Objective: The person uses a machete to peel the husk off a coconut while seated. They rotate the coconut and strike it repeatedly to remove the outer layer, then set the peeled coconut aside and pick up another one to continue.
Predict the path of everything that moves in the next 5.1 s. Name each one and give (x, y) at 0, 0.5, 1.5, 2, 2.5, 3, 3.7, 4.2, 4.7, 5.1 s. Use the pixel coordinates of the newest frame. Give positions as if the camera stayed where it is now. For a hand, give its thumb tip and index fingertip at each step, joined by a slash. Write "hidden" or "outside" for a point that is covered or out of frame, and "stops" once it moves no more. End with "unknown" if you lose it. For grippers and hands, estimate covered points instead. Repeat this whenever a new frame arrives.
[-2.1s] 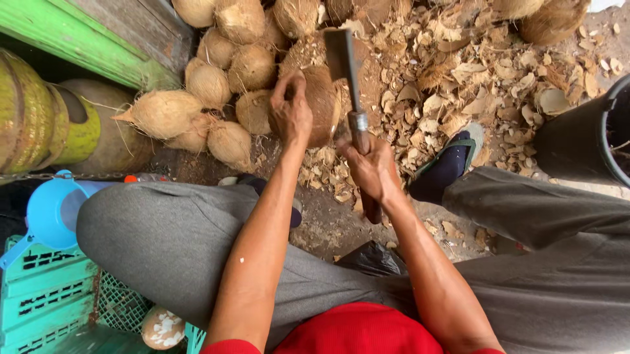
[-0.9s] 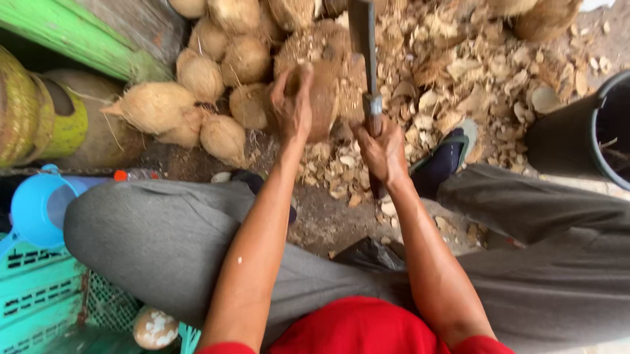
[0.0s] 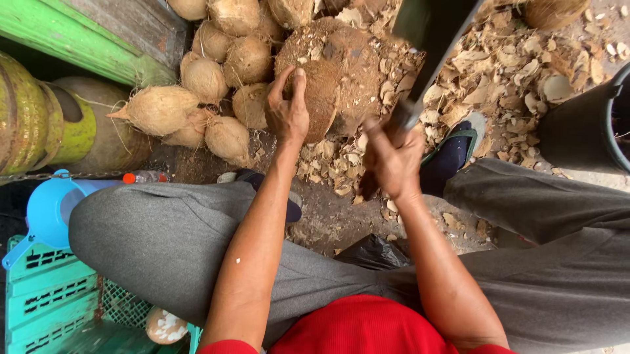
machete with wooden handle: (415, 90) (351, 110) (381, 89) (417, 91) (345, 109) (349, 124) (401, 85) (380, 107) (356, 109) (360, 129)
left hand: (296, 75)/(291, 69) (298, 72)/(295, 68) (307, 82)/(295, 71) (298, 71)/(298, 77) (294, 71)/(294, 76) (309, 81)/(287, 82) (291, 69)/(290, 69) (295, 68)/(295, 75) (312, 66)/(300, 68) (297, 76)/(290, 72)
right hand: (364, 130)/(372, 149) (347, 137)/(354, 155) (359, 132)/(364, 145) (364, 132)/(370, 153) (344, 135)/(351, 150) (341, 156)/(348, 163) (361, 132)/(366, 152) (347, 135)/(351, 149) (350, 132)/(357, 148) (353, 155)/(363, 161)

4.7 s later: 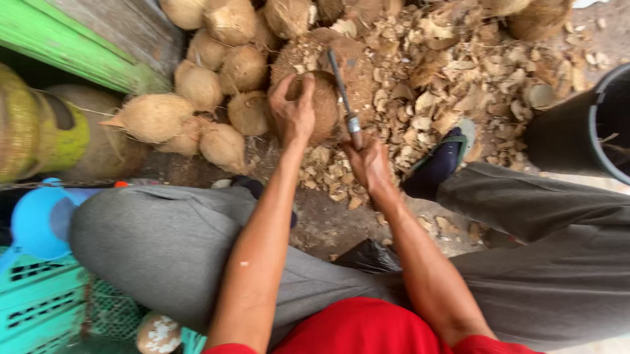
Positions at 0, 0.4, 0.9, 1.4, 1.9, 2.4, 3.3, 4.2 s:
machete with wooden handle: (350, 113) (355, 133) (367, 112) (343, 112) (365, 104) (387, 91) (349, 120) (402, 92)
brown partly shelled coconut: (307, 108) (294, 110) (296, 108) (296, 107) (300, 107) (301, 105) (293, 109) (304, 103)
left hand: (308, 71)/(296, 74) (293, 82)/(286, 78) (287, 75)/(283, 80) (285, 70)/(285, 76) (290, 79)/(286, 86) (297, 75)/(287, 78) (292, 80)/(284, 86) (300, 69)/(294, 80)
right hand: (345, 136)/(352, 151) (349, 159)/(359, 165) (343, 141)/(351, 157) (334, 142)/(335, 147) (347, 140)/(355, 156) (350, 138)/(355, 149) (342, 152)/(348, 161) (363, 137)/(372, 158)

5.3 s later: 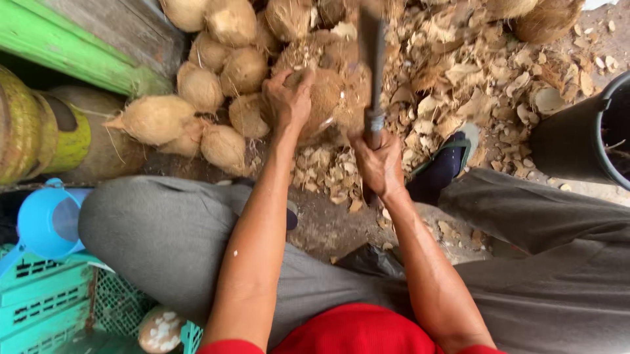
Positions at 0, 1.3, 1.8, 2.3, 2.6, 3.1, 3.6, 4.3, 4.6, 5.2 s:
machete with wooden handle: (375, 100) (372, 97) (360, 119) (360, 106) (343, 122) (345, 122) (346, 119) (457, 100) (397, 96) (403, 97)
brown partly shelled coconut: (307, 103) (294, 108) (297, 113) (290, 111) (291, 107) (287, 115) (306, 110) (299, 110) (319, 95) (320, 90)
left hand: (312, 68)/(299, 76) (288, 78)/(278, 91) (289, 78)/(278, 97) (283, 85)/(277, 103) (278, 81)/(273, 90) (268, 89)/(266, 88) (316, 85)/(274, 86) (303, 101)/(279, 83) (322, 105)/(297, 64) (320, 49)/(303, 55)
right hand: (351, 137)/(358, 151) (344, 140)/(350, 156) (338, 144)/(344, 156) (346, 143)/(348, 154) (336, 155)/(338, 166) (336, 148)/(347, 158) (333, 145)/(339, 153) (425, 111)/(428, 114) (380, 127)/(385, 131) (380, 124)/(377, 137)

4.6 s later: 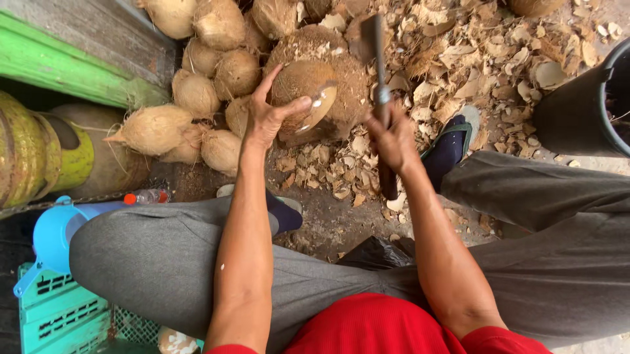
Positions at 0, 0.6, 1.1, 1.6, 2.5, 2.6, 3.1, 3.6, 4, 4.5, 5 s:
machete with wooden handle: (381, 88) (383, 89) (361, 96) (393, 71) (358, 114) (359, 114) (348, 111) (359, 100) (373, 98) (369, 102) (359, 112)
brown partly shelled coconut: (302, 95) (305, 90) (305, 78) (305, 87) (305, 95) (304, 93) (294, 92) (299, 97) stops
left hand: (304, 104)/(279, 66) (299, 50)/(285, 57) (301, 48)/(291, 57) (298, 52)/(292, 61) (286, 63)/(282, 58) (287, 63)/(280, 62) (284, 63)/(283, 70) (286, 64)/(283, 71) (289, 72)/(283, 76) (289, 76)/(283, 82) (288, 69)/(277, 73)
right hand: (367, 121)/(373, 124) (364, 118)/(363, 131) (355, 122)/(355, 132) (359, 110)/(365, 130) (349, 138)/(355, 148) (348, 141)/(357, 153) (341, 140)/(352, 152) (342, 135)/(347, 146) (345, 132)/(356, 152) (345, 132)/(351, 144) (349, 134)/(356, 146)

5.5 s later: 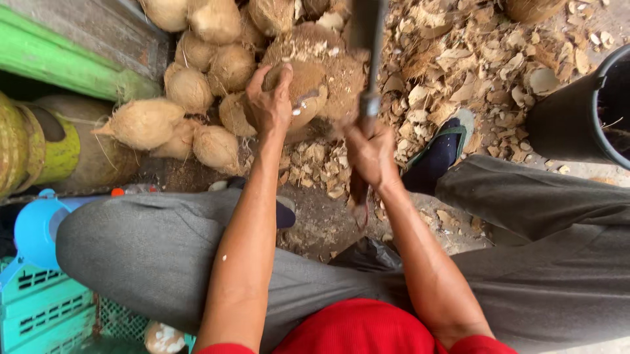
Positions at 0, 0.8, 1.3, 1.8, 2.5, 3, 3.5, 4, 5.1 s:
machete with wooden handle: (371, 87) (348, 112) (348, 115) (336, 111) (368, 105) (342, 109) (372, 104) (340, 117) (355, 136)
brown partly shelled coconut: (292, 93) (298, 88) (274, 102) (281, 93) (282, 98) (285, 102) (288, 94) (285, 94) (298, 87)
left hand: (287, 61)/(273, 65) (288, 66)/(274, 68) (252, 75)/(252, 81) (276, 62)/(270, 84) (272, 62)/(267, 84) (276, 59)/(268, 79) (277, 64)/(269, 82) (278, 68)/(269, 82) (298, 61)/(270, 59)
right hand: (344, 123)/(352, 138) (334, 141)/(338, 152) (337, 140)/(344, 141) (332, 139)/(338, 152) (335, 132)/(339, 147) (326, 137)/(330, 147) (331, 133)/(336, 152) (329, 149)/(331, 158) (338, 162)/(347, 168)

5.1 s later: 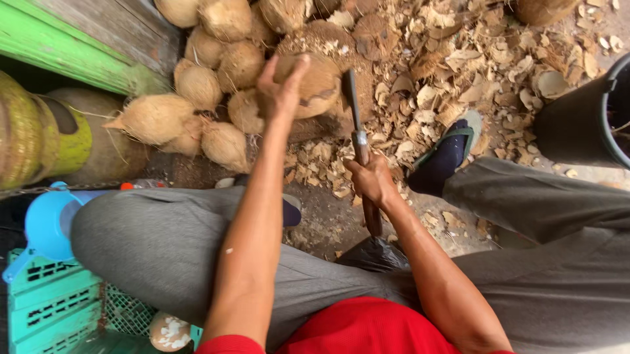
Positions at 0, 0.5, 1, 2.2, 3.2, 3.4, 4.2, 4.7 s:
machete with wooden handle: (359, 136) (392, 96) (366, 99) (341, 115) (346, 114) (346, 115) (369, 116) (346, 120)
brown partly shelled coconut: (304, 86) (313, 75) (313, 68) (299, 81) (299, 95) (299, 99) (310, 95) (301, 99)
left hand: (305, 60)/(277, 57) (314, 40)/(306, 49) (317, 37)/(304, 43) (290, 56)/(278, 53) (294, 68)/(276, 64) (294, 72)/(277, 65) (303, 75)/(280, 67) (301, 74)/(274, 66)
right hand: (342, 161)/(351, 167) (359, 127)/(366, 142) (355, 132)/(352, 136) (335, 148)/(340, 162) (341, 138)/(349, 155) (337, 147)/(339, 157) (349, 148)/(355, 160) (334, 149)/(338, 159)

